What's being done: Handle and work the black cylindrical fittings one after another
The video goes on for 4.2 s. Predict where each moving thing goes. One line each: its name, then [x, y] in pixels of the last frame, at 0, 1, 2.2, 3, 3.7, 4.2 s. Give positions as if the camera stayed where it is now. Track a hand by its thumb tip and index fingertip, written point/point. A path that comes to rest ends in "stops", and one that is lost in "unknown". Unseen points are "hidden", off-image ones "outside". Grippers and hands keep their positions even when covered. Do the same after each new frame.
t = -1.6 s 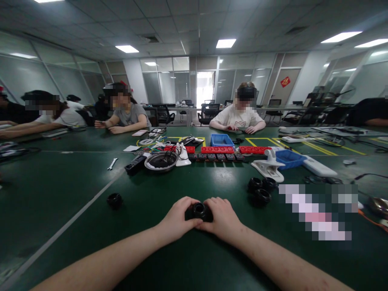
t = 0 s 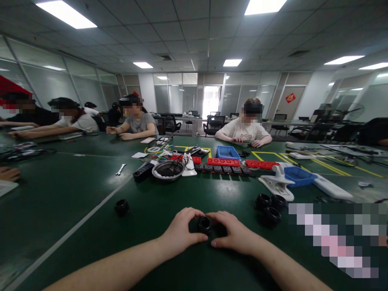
black plastic T-shaped pipe fitting: [205, 226] [208, 232] [206, 229] [208, 234] [206, 232] [206, 231]
left hand: [206, 239]/[204, 218] [206, 249]/[207, 227] [206, 241]/[206, 225] [207, 249]/[207, 230] [206, 247]/[204, 226] [207, 245]/[209, 227]
right hand: [213, 249]/[206, 219] [215, 252]/[208, 235] [203, 248]/[208, 229] [207, 260]/[205, 232] [203, 256]/[206, 229] [210, 251]/[210, 233]

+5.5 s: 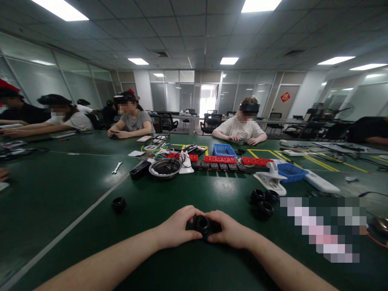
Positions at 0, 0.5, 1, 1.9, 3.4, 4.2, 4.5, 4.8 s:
left hand: [199, 237]/[205, 220] [201, 231]/[202, 216] [201, 238]/[205, 221] [202, 239]/[204, 223] [204, 243]/[204, 225] [205, 242]/[204, 226] [203, 238]/[204, 222] [203, 249]/[206, 223]
right hand: [210, 243]/[200, 223] [202, 234]/[205, 225] [208, 241]/[208, 228] [206, 243]/[208, 230] [208, 249]/[209, 233] [204, 248]/[210, 232] [201, 246]/[205, 224] [213, 251]/[203, 227]

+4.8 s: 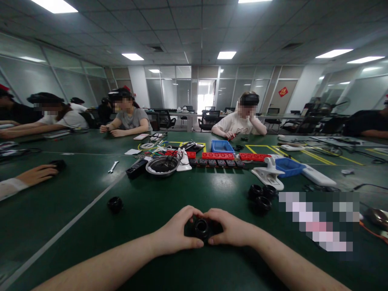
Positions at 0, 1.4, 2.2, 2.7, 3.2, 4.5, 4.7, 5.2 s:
black plastic T-shaped pipe fitting: [202, 229] [199, 221] stops
left hand: [201, 246]/[204, 220] [200, 232]/[200, 215] [201, 237]/[201, 218] [199, 240]/[202, 219] [199, 234]/[201, 216] [200, 235]/[200, 217] [200, 234]/[200, 217] [201, 238]/[201, 219]
right hand: [211, 247]/[201, 224] [196, 237]/[204, 224] [199, 241]/[206, 228] [207, 240]/[202, 228] [196, 238]/[201, 221] [197, 237]/[205, 224] [198, 242]/[201, 219] [201, 240]/[206, 227]

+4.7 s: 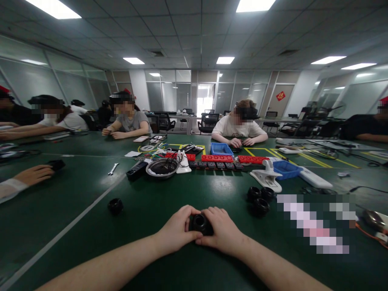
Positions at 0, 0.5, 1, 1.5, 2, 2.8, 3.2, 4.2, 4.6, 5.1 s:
left hand: [199, 236]/[200, 219] [201, 240]/[200, 220] [199, 245]/[202, 222] [199, 238]/[201, 219] [202, 243]/[200, 221] [201, 244]/[203, 221] [200, 242]/[202, 222] [201, 248]/[200, 225] [200, 242]/[199, 222] [200, 246]/[196, 223]
right hand: [197, 244]/[201, 220] [200, 242]/[206, 229] [208, 243]/[205, 232] [198, 243]/[201, 223] [199, 243]/[205, 229] [203, 247]/[203, 228] [203, 255]/[198, 225] [205, 249]/[205, 232] [205, 248]/[197, 224] [195, 242]/[203, 230]

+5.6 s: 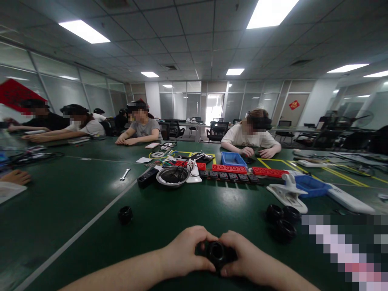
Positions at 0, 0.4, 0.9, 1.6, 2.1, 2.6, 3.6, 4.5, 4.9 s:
black plastic T-shaped pipe fitting: [216, 252] [214, 248] [215, 250] [213, 247] [213, 244] [216, 254] [215, 246] [217, 251] [216, 251]
left hand: [215, 275]/[219, 247] [212, 265]/[215, 241] [213, 269]/[215, 244] [209, 263]/[217, 240] [209, 258]/[211, 240] [211, 269]/[222, 245] [214, 259]/[216, 239] [218, 272]/[218, 236] [216, 268]/[219, 245]
right hand: [225, 279]/[217, 256] [212, 273]/[219, 249] [221, 270]/[220, 255] [223, 270]/[214, 247] [209, 270]/[219, 248] [221, 280]/[218, 257] [212, 273]/[212, 241] [222, 283]/[211, 247] [222, 275]/[217, 255]

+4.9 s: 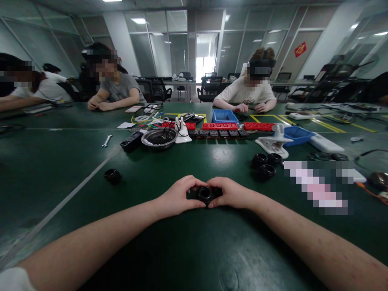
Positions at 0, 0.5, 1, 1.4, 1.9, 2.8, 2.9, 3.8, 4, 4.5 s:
left hand: [204, 205]/[207, 189] [205, 198]/[201, 184] [203, 195]/[202, 185] [203, 206]/[206, 188] [203, 202]/[202, 187] [203, 209]/[204, 189] [204, 211]/[205, 190] [205, 205]/[203, 190] [202, 199]/[203, 186] [202, 208]/[208, 192]
right hand: [210, 209]/[206, 197] [217, 238]/[205, 205] [207, 220]/[198, 210] [217, 208]/[203, 190] [198, 205]/[207, 189] [211, 210]/[204, 197] [211, 213]/[207, 198] [201, 211]/[209, 193] [198, 207]/[207, 190] [210, 211]/[208, 197]

